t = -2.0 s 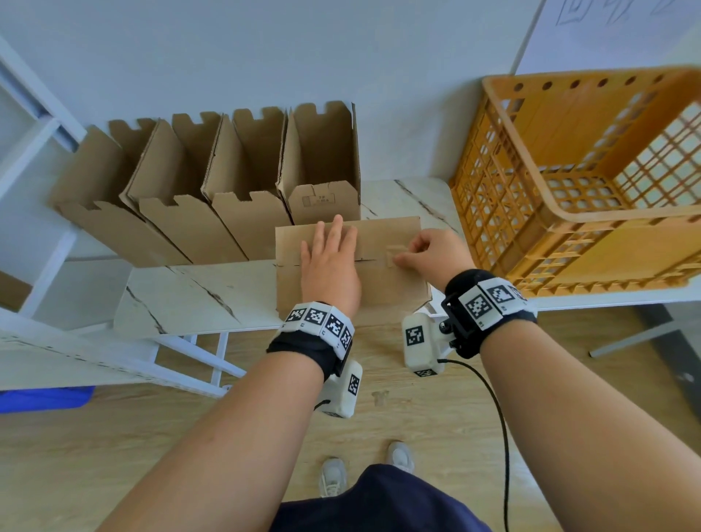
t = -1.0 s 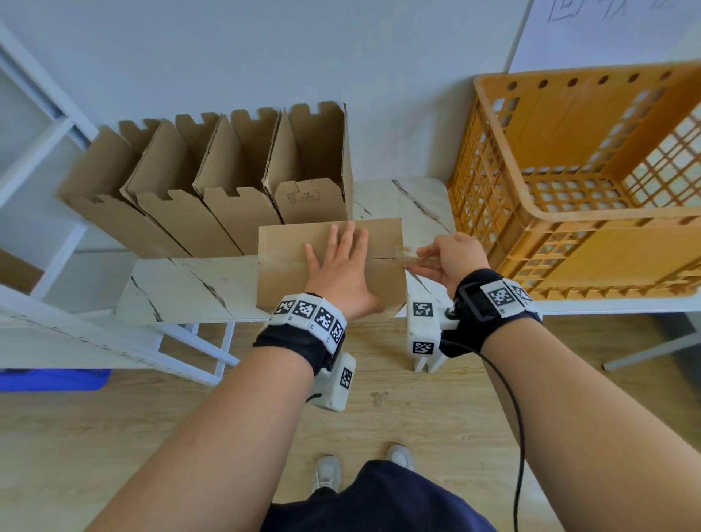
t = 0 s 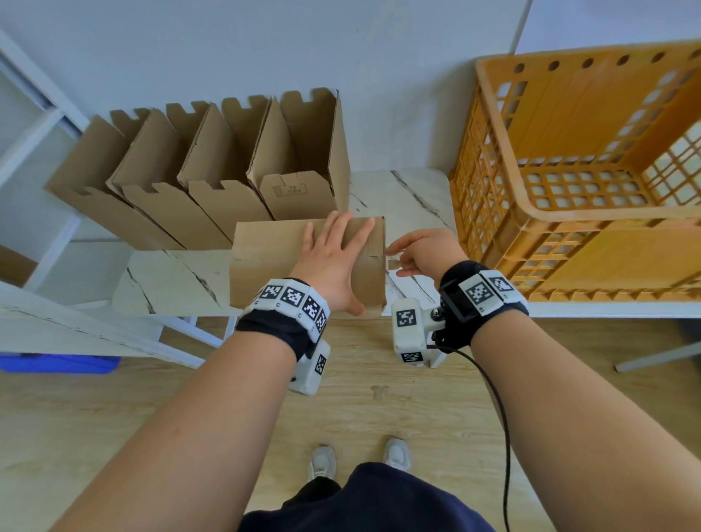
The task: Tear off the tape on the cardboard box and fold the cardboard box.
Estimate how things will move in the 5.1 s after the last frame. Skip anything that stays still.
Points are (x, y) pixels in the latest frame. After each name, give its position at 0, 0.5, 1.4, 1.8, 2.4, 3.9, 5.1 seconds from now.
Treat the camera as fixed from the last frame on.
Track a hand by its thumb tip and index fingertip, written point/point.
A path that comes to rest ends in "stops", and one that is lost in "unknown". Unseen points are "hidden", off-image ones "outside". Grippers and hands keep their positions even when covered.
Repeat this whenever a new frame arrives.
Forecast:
brown cardboard box: (309, 264) (309, 267) (323, 266) (341, 220) (399, 203) (434, 204) (434, 204)
strip of brown tape: (392, 263) (393, 259) (432, 217) (445, 223) (449, 209) (288, 245) (187, 263)
left hand: (365, 311)/(371, 217) (361, 311)/(371, 220) (402, 307)/(386, 207) (412, 228)/(348, 134) (369, 199)/(379, 168) (223, 248)/(239, 242) (158, 279)/(177, 263)
right hand: (411, 260)/(390, 256) (428, 259)/(398, 254) (451, 216)/(439, 214) (462, 197)/(459, 213) (457, 188)/(449, 173) (294, 248)/(279, 241) (233, 260)/(221, 258)

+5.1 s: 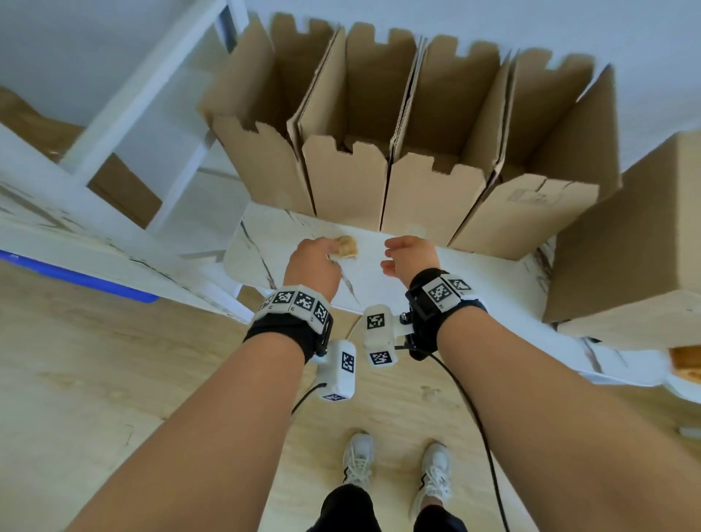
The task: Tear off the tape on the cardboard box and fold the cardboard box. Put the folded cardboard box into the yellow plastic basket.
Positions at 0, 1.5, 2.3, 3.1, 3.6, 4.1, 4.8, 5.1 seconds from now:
brown cardboard box: (635, 247) (604, 242) (660, 258) (575, 312) (551, 294) (528, 300) (520, 277) (536, 282)
left hand: (318, 263)/(335, 243) outside/(667, 261) outside (662, 288)/(604, 273) unknown
right hand: (397, 254)/(382, 247) outside outside outside outside (693, 434)/outside outside outside

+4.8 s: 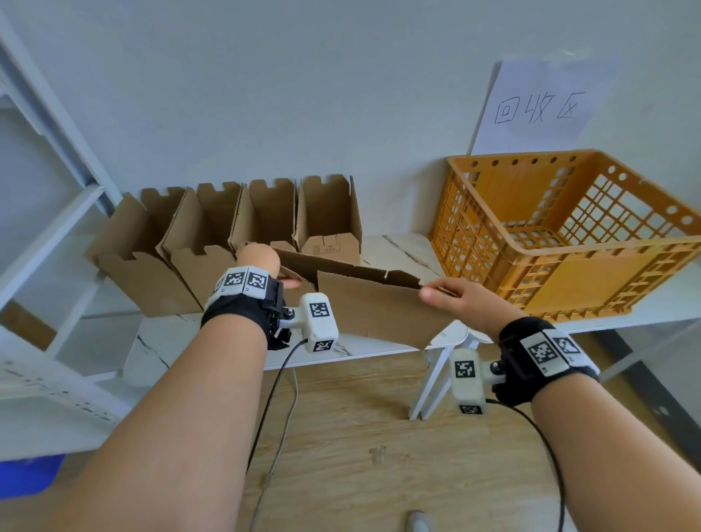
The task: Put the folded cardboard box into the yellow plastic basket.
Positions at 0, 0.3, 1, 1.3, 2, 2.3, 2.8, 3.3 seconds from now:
brown cardboard box: (356, 302) (368, 302) (370, 358) (382, 362) (376, 351) (377, 351) (377, 352) (380, 312)
left hand: (306, 262)/(274, 262) (269, 238)/(263, 254) (304, 340)/(284, 351) (320, 365)/(291, 337) (349, 353)/(349, 323) (331, 365)/(308, 348) (322, 366)/(298, 361) (311, 321)/(300, 326)
right hand: (416, 291)/(418, 293) (441, 289)/(438, 278) (428, 343)/(445, 332) (438, 345)/(452, 314) (391, 346)/(389, 320) (405, 343)/(401, 315) (437, 339)/(451, 313) (464, 292)/(489, 272)

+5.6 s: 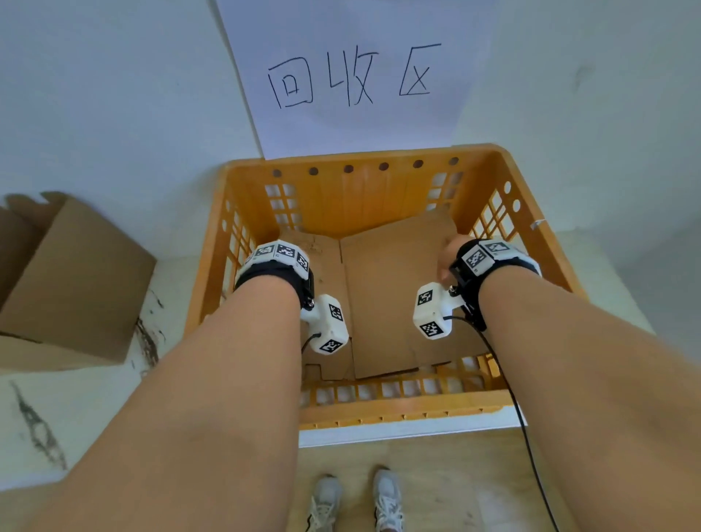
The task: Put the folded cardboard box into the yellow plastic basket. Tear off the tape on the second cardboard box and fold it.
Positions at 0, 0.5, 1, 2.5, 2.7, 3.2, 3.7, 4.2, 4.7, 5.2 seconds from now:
brown cardboard box: (68, 283) (68, 283) (68, 283) (68, 283) (68, 283) (62, 277) (53, 300) (120, 292) (140, 339) (111, 336)
left hand: (292, 289)/(281, 292) (311, 286)/(302, 286) (303, 297)/(321, 308) outside outside outside outside outside outside outside/(23, 335)
right hand: (441, 284)/(450, 266) (410, 305)/(424, 297) (394, 297)/(408, 291) (1, 325)/(32, 274) outside/(6, 288) (26, 371)/(55, 328) (68, 385)/(104, 344) (4, 352)/(94, 336) (39, 388)/(104, 362) (46, 385)/(89, 363)

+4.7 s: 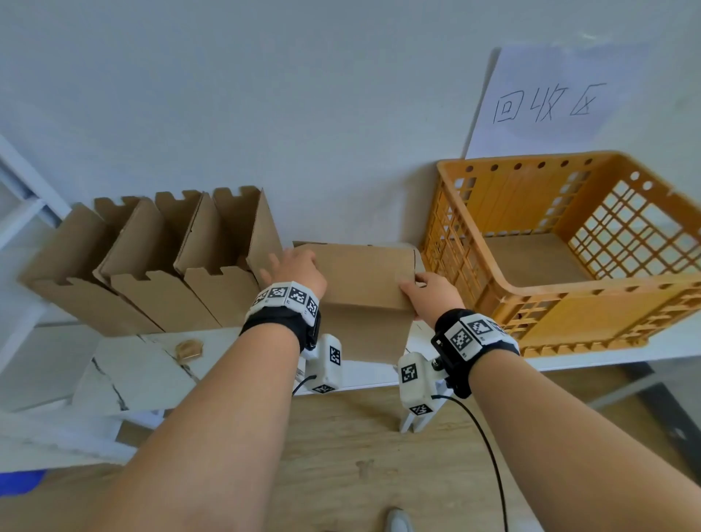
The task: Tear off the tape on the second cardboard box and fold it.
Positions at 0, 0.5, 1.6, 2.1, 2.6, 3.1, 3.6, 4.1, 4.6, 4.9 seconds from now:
brown cardboard box: (356, 294) (335, 291) (334, 296) (335, 296) (336, 292) (336, 295) (335, 293) (336, 295) stops
left hand: (307, 275)/(316, 262) (356, 268)/(362, 254) (358, 270)/(360, 255) (346, 272)/(358, 256) (341, 276)/(358, 259) (344, 274)/(359, 257) (344, 274)/(359, 257) (346, 275)/(357, 257) (351, 273)/(363, 255) (352, 275)/(364, 256)
right hand: (400, 277)/(408, 275) (395, 280)/(403, 274) (386, 275)/(388, 271) (380, 278)/(395, 268) (387, 278)/(390, 264) (384, 278)/(395, 269) (396, 269)/(394, 274) (391, 272)/(388, 274) (383, 277)/(394, 279) (386, 276)/(400, 283)

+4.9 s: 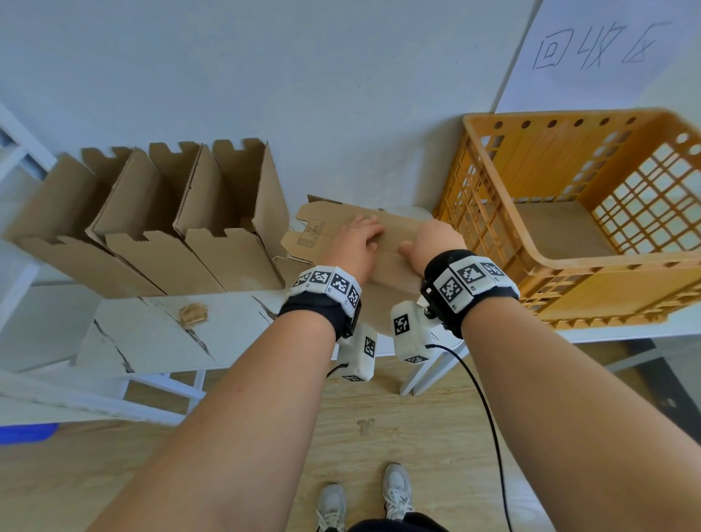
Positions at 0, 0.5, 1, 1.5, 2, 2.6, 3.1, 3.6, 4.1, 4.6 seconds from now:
brown cardboard box: (350, 260) (354, 259) (353, 262) (351, 263) (353, 263) (356, 261) (357, 258) (356, 257) (345, 258) (372, 251)
strip of translucent tape: hidden (402, 253) (411, 249) (414, 252) (431, 252) (431, 258) (429, 259) (427, 260) (418, 247) (370, 209)
left hand: (368, 241)/(380, 221) (365, 240)/(380, 221) (365, 240)/(380, 222) (362, 244)/(377, 224) (388, 243)/(392, 218) (428, 275)/(430, 232) (427, 271)/(438, 237) (422, 260)/(438, 236) (416, 269)/(401, 207) (369, 221)/(347, 179)
right hand: (406, 243)/(420, 252) (400, 251)/(426, 250) (404, 243)/(426, 252) (414, 248)/(421, 256) (442, 255)/(438, 245) (445, 262)/(434, 250) (429, 264)/(430, 261) (429, 260)/(426, 265) (427, 252)/(421, 254) (374, 196)/(371, 202)

